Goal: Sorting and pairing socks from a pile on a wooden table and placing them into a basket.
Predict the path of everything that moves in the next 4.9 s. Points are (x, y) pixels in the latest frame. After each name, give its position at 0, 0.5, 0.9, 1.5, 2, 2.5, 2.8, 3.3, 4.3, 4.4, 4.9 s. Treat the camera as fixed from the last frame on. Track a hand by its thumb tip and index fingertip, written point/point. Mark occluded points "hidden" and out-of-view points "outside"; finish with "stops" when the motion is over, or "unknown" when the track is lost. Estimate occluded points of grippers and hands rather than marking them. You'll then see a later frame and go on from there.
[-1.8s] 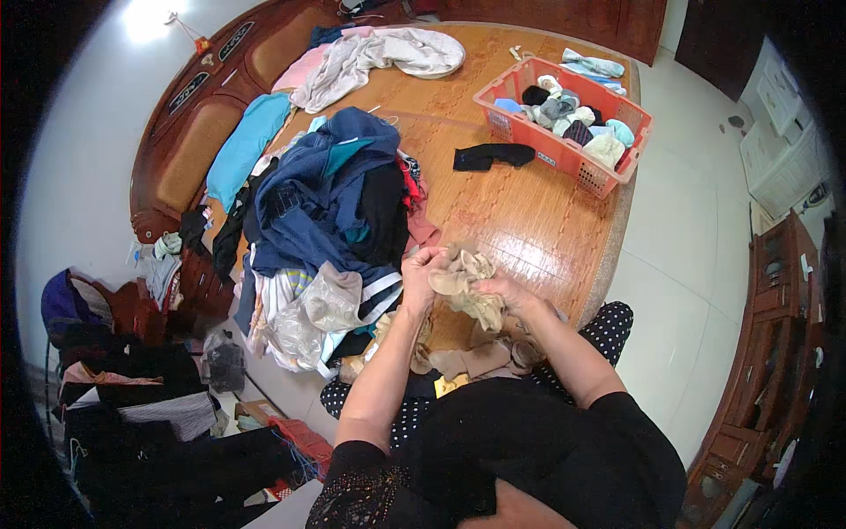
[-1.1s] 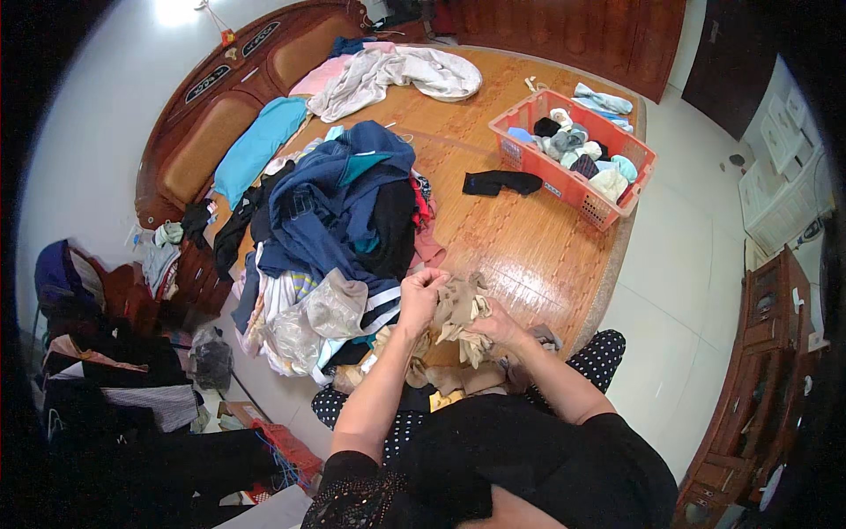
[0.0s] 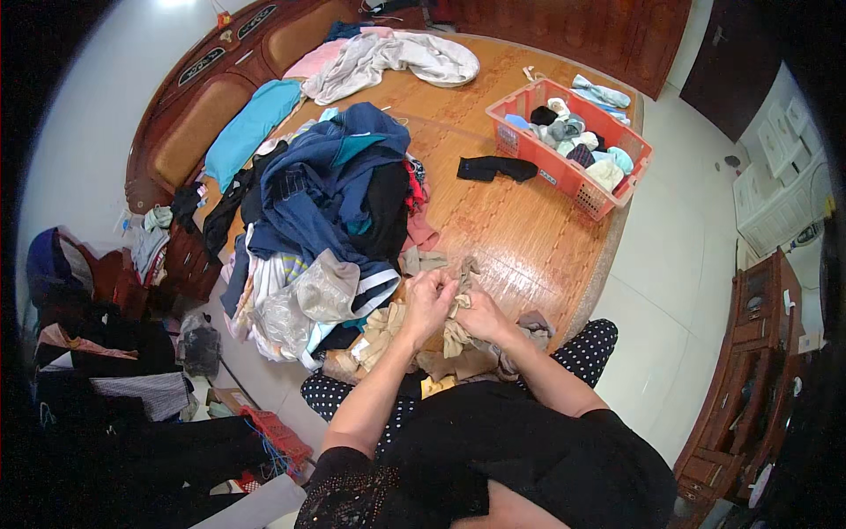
bunch of beige stockings: (456, 324) (453, 336) (464, 329) (457, 306) (452, 299) (458, 305) (454, 314) (470, 327) (423, 301) (411, 302) (356, 297)
taupe sheer sock: (468, 268) (468, 268) (468, 268) (468, 268) (468, 268) (468, 268) (468, 268) (468, 268) (468, 268) (468, 268) (448, 299)
left hand: (457, 282)/(449, 287) (465, 291)/(458, 293) (464, 319)/(455, 320) (447, 313)/(440, 308) (441, 314)/(435, 316) (465, 326)/(461, 329) (462, 332)/(453, 298) (460, 327)/(459, 306) (428, 281)/(420, 262) (401, 274)/(399, 264) (337, 295)/(334, 283)
right hand: (459, 310)/(456, 305) (455, 309)/(454, 308) (465, 301)/(463, 303) (472, 296)/(456, 295) (455, 308)/(449, 293) (466, 289)/(469, 293) (465, 300)/(461, 304) (473, 316)/(466, 312) (437, 288)/(430, 290) (453, 274)/(450, 274) (463, 299)/(464, 294)

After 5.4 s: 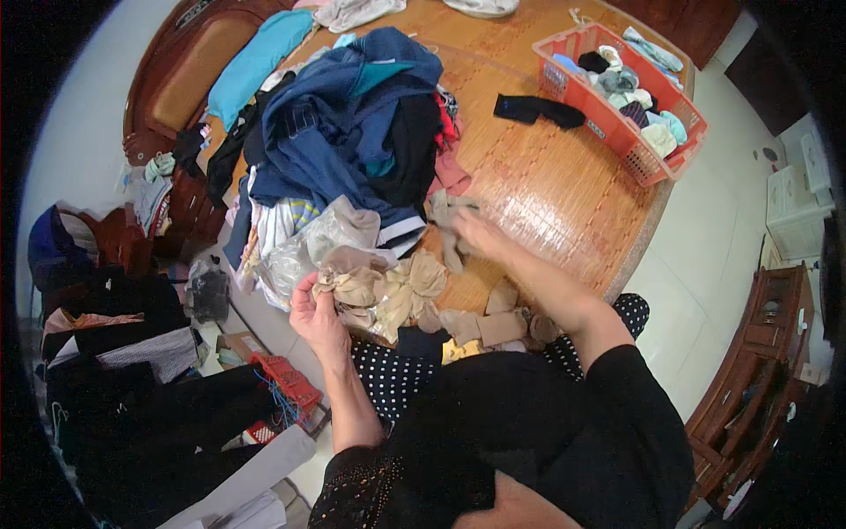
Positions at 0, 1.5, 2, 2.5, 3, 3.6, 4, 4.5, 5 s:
bunch of beige stockings: (354, 284) (408, 289) stops
taupe sheer sock: (444, 208) (478, 287) (489, 288) (499, 262) (493, 236) (481, 272) (478, 279) (483, 275) (506, 280)
taupe sheer sock: (452, 242) (485, 302) (493, 306) (507, 279) (495, 247) (497, 273) (492, 280) (497, 275) (522, 279)
black sock: (538, 111) (538, 111) (538, 111) (538, 111) (538, 111) (538, 111) (538, 111) (548, 155) (525, 199)
left hand: (330, 281)/(325, 274) (467, 282)/(470, 278) (486, 289)/(481, 287) (498, 284)/(490, 289) (514, 286)/(505, 288) (467, 274)/(457, 284) (471, 276)/(458, 281) (474, 270)/(464, 277) (453, 206)/(502, 214)
right hand: (469, 237)/(451, 221) (487, 294)/(475, 276) (492, 288)/(490, 247) (503, 241)/(498, 239) (505, 215)/(511, 206) (543, 184)/(543, 165) (565, 153)/(566, 147) (572, 145)/(561, 141) (588, 186)/(562, 184)

